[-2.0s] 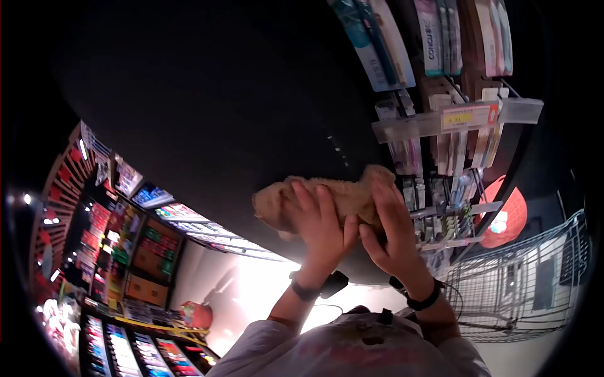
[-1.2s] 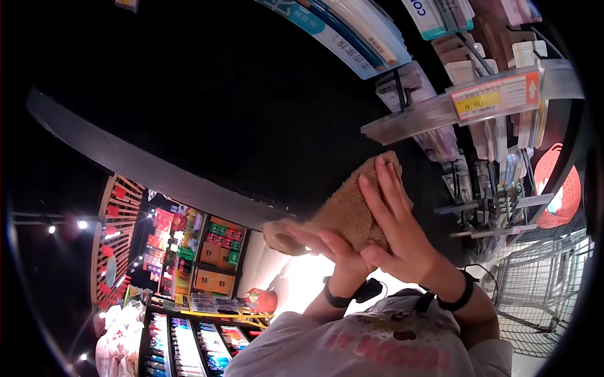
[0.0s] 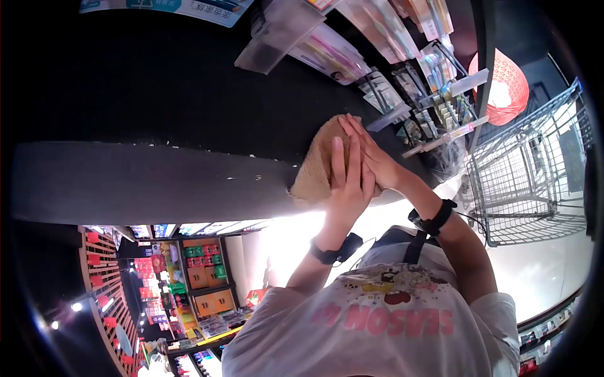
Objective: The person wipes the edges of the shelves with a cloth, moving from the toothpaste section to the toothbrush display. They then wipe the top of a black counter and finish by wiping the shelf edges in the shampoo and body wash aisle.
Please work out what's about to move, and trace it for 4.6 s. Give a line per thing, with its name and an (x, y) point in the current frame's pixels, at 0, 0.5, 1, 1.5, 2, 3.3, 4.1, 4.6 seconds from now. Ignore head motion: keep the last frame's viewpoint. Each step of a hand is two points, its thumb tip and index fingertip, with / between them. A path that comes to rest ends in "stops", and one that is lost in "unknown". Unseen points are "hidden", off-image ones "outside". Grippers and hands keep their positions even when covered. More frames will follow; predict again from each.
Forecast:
brown cleaning cloth: (324, 162) (334, 132) (342, 117) (367, 167) (369, 179) (378, 148) (371, 136) (393, 169)
left hand: (365, 163)/(354, 137) (343, 160)/(347, 135) (356, 150)/(354, 134) (375, 192)/(375, 177) (374, 186)/(380, 173) (396, 201)/(391, 193) (397, 181)/(392, 173) (402, 222)/(402, 214)
right hand: (347, 147)/(338, 116) (320, 113)/(311, 88) (337, 109)/(328, 106) (363, 151)/(356, 152) (379, 141)/(366, 149) (364, 138)/(359, 117) (363, 132)/(359, 106) (388, 181)/(386, 154)

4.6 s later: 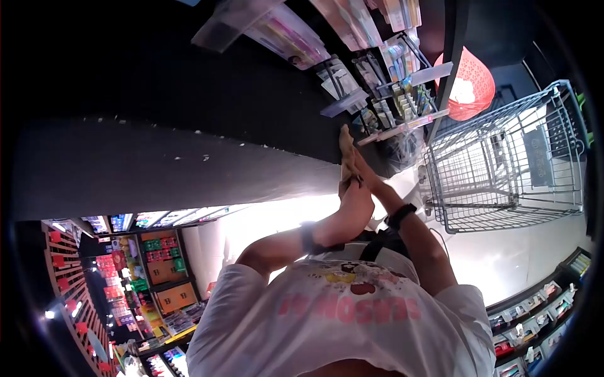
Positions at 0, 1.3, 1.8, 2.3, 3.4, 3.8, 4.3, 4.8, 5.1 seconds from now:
brown cleaning cloth: (347, 156) (209, 192) (162, 196) (154, 201) (177, 188) (226, 178) (289, 184) (276, 179) (283, 174)
left hand: (356, 208)/(357, 200) (213, 198)/(182, 191) (163, 198)/(137, 196) (160, 206)/(135, 202) (182, 193)/(156, 189) (226, 185)/(207, 176) (277, 196)/(277, 183) (268, 192)/(259, 178) (278, 186)/(268, 172)
right hand: (342, 167)/(341, 141) (231, 195)/(212, 178) (191, 200)/(164, 192) (172, 197)/(146, 192) (192, 187)/(170, 170) (240, 182)/(231, 169) (306, 188)/(298, 180) (288, 185)/(285, 174) (291, 182)/(288, 167)

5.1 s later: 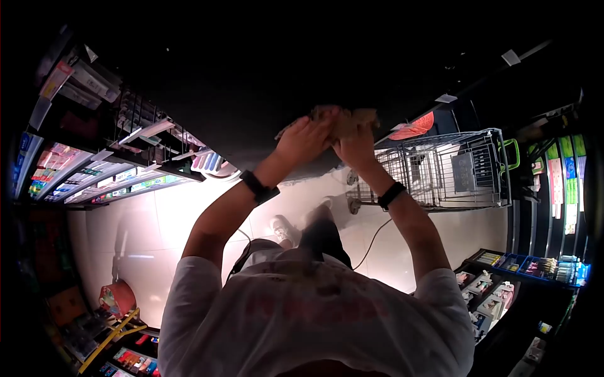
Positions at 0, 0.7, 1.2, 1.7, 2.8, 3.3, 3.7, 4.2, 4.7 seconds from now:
brown cleaning cloth: (338, 123) (223, 204) (236, 336) (291, 374) outside outside outside outside outside
left hand: (329, 134)/(330, 113) (229, 229)/(210, 207) (232, 342)/(228, 347) outside outside outside outside outside outside
right hand: (331, 136)/(337, 119) (240, 231)/(226, 215) (239, 331)/(237, 328) (289, 373)/(289, 374) outside outside outside outside outside

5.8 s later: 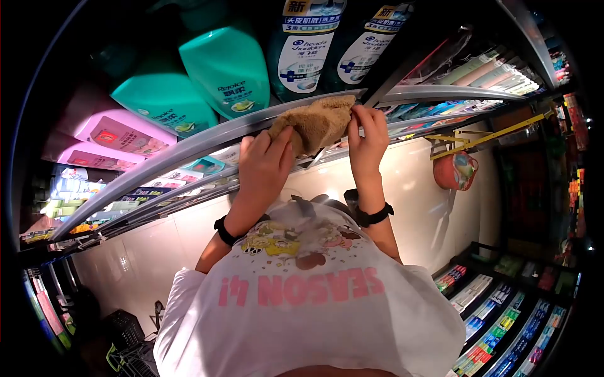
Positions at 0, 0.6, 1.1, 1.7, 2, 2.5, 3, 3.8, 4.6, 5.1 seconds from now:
brown cleaning cloth: (316, 123) (331, 119) (306, 128) (322, 123) (305, 127) (214, 157) (325, 126) (275, 140) (150, 185) (121, 201)
left hand: (289, 143)/(289, 126) (303, 139)/(311, 120) (275, 146)/(281, 127) (299, 153)/(297, 119) (281, 161)/(271, 129) (212, 180)/(190, 158) (300, 164)/(294, 128) (258, 171)/(240, 144) (146, 199)/(128, 185) (120, 210)/(106, 201)
right hand: (353, 114)/(354, 106) (357, 122)/(357, 104) (343, 125)/(340, 105) (356, 119)/(355, 103) (343, 117)/(339, 101) (264, 146)/(249, 129) (366, 126)/(361, 100) (314, 134)/(308, 124) (180, 177)/(166, 167) (139, 195)/(132, 188)

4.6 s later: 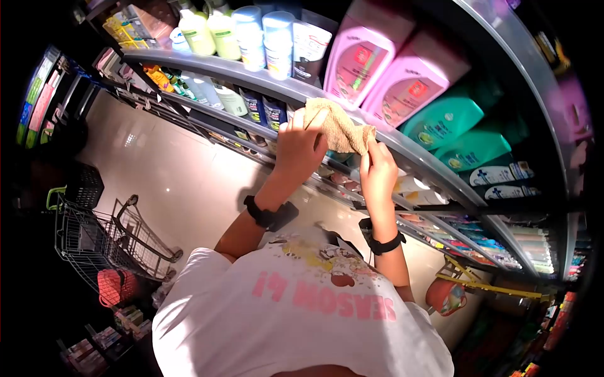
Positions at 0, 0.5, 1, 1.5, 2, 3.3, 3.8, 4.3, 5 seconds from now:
brown cleaning cloth: (340, 128) (290, 106) (259, 92) (227, 84) (203, 72) (132, 59) (127, 59) (140, 60) (261, 86)
left hand: (324, 133)/(325, 107) (274, 110)/(275, 90) (243, 97)/(245, 76) (215, 88)/(215, 68) (208, 83)/(206, 68) (133, 68)/(133, 56) (131, 67)/(130, 55) (144, 67)/(143, 55) (260, 97)/(268, 79)
right hand: (367, 150)/(368, 134) (317, 122)/(317, 111) (282, 106)/(282, 92) (242, 101)/(247, 82) (208, 93)/(207, 71) (135, 63)/(133, 56) (127, 66)/(127, 55) (140, 68)/(142, 57) (259, 102)/(266, 89)

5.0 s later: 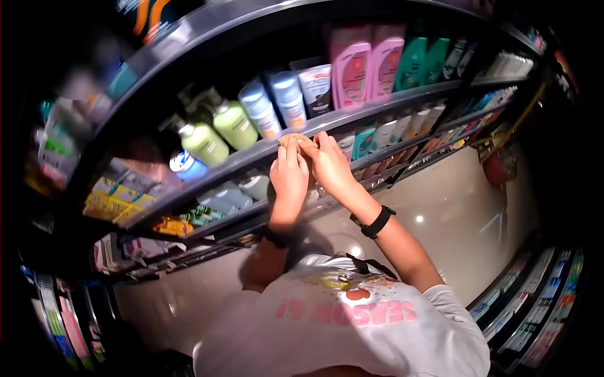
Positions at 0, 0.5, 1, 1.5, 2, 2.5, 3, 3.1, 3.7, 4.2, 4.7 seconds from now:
brown cleaning cloth: (295, 143) (385, 113) (452, 103) (486, 83) (505, 54) (504, 31) (500, 30) (499, 31) (518, 50) (510, 66) (500, 70)
left hand: (299, 153)/(294, 135) (385, 123)/(381, 107) (454, 111)/(456, 99) (479, 85)/(474, 67) (504, 63)/(504, 48) (504, 47)/(505, 31) (502, 48)/(502, 32) (500, 48)/(501, 30) (518, 62)/(519, 50) (513, 69)/(502, 56) (496, 63)/(487, 58)
right hand: (308, 153)/(303, 141) (393, 125)/(391, 112) (459, 114)/(456, 101) (490, 82)/(492, 77) (505, 57)/(505, 46) (509, 42)/(507, 31) (505, 45)/(504, 31) (503, 45)/(501, 30) (520, 59)/(518, 49) (513, 71)/(512, 61) (507, 84)/(506, 68)

